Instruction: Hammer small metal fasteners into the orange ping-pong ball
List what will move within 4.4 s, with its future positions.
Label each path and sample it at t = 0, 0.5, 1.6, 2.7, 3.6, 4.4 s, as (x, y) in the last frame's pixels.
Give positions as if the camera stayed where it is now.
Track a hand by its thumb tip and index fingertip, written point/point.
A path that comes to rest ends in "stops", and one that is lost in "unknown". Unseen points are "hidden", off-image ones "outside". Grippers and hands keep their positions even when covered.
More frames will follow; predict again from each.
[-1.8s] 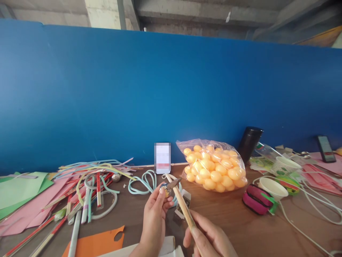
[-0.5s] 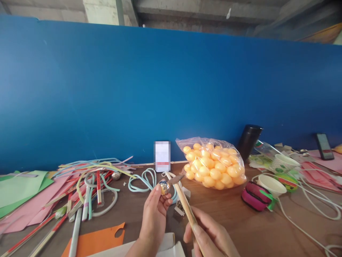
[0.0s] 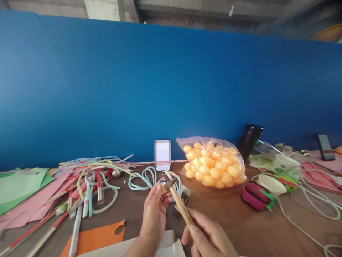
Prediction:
small hammer with wooden handle: (182, 207) (183, 205) (189, 203) (185, 204) (188, 203) (181, 207)

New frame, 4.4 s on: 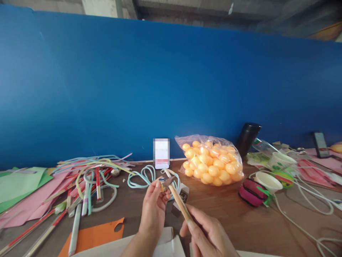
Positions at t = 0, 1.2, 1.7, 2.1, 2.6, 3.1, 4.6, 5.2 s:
orange ping-pong ball studded with metal tacks: (162, 185) (165, 186) (166, 186) (164, 185) (165, 185) (167, 186) (170, 185) (171, 186)
small hammer with wooden handle: (180, 204) (224, 216) (220, 209) (216, 202) stops
left hand: (161, 182)/(163, 179) (162, 184)/(163, 180) (163, 184)/(163, 180) (162, 182)/(163, 180) (163, 182)/(164, 180) (163, 183)/(165, 181) (167, 184)/(170, 185) (168, 185)/(171, 183)
right hand: (188, 218)/(178, 204) (236, 230)/(223, 210) (197, 203)/(195, 204) (182, 199)/(179, 196) (185, 196)/(179, 195) (184, 196)/(179, 195) (175, 191)/(176, 192) (175, 189)/(176, 191)

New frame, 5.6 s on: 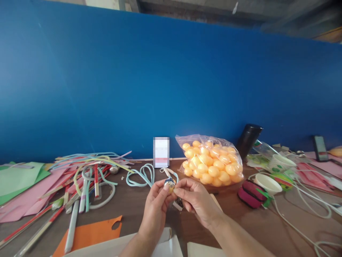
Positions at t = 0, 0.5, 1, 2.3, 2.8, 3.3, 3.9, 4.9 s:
small hammer with wooden handle: (215, 201) (215, 201) (215, 201) (215, 201) (215, 201) (215, 201) hidden (208, 196)
right hand: (175, 188)/(177, 190) (175, 187)/(177, 190) (175, 188)/(177, 191) (174, 189)/(177, 193) (174, 188)/(177, 193) (173, 188)/(178, 193) (180, 186)/(181, 189) (213, 204)/(207, 225)

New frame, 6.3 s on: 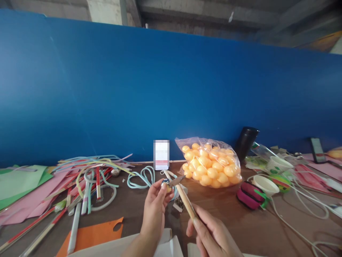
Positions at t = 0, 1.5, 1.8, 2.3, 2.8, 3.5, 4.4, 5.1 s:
right hand: (192, 215)/(183, 213) (192, 220)/(181, 206) (192, 219)/(182, 207) (192, 220)/(182, 209) (193, 219)/(182, 207) (194, 220)/(183, 207) (192, 223)/(182, 209) (194, 219)/(183, 210)

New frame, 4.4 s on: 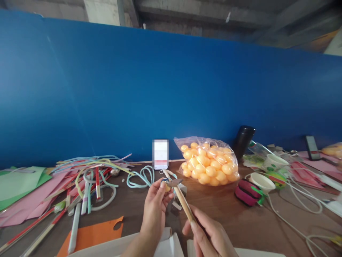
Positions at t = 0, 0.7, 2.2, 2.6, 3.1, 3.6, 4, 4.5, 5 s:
small hammer with wooden handle: (184, 205) (185, 204) (185, 204) (190, 201) (182, 207) (185, 205) (182, 207) (186, 205) (187, 205)

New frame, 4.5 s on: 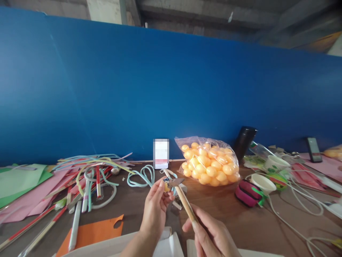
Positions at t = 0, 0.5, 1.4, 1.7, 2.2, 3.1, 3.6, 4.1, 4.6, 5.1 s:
small hammer with wooden handle: (186, 205) (188, 204) (185, 205) (185, 204) (190, 204) (184, 206) (188, 205) (187, 206) (198, 198) (207, 202)
right hand: (192, 219)/(182, 206) (193, 217)/(182, 207) (192, 218)/(182, 207) (192, 219)/(182, 206) (195, 216)/(185, 204) (191, 219)/(182, 207) (193, 217)/(183, 206) (192, 218)/(182, 206) (202, 205)/(196, 194) (217, 214)/(208, 200)

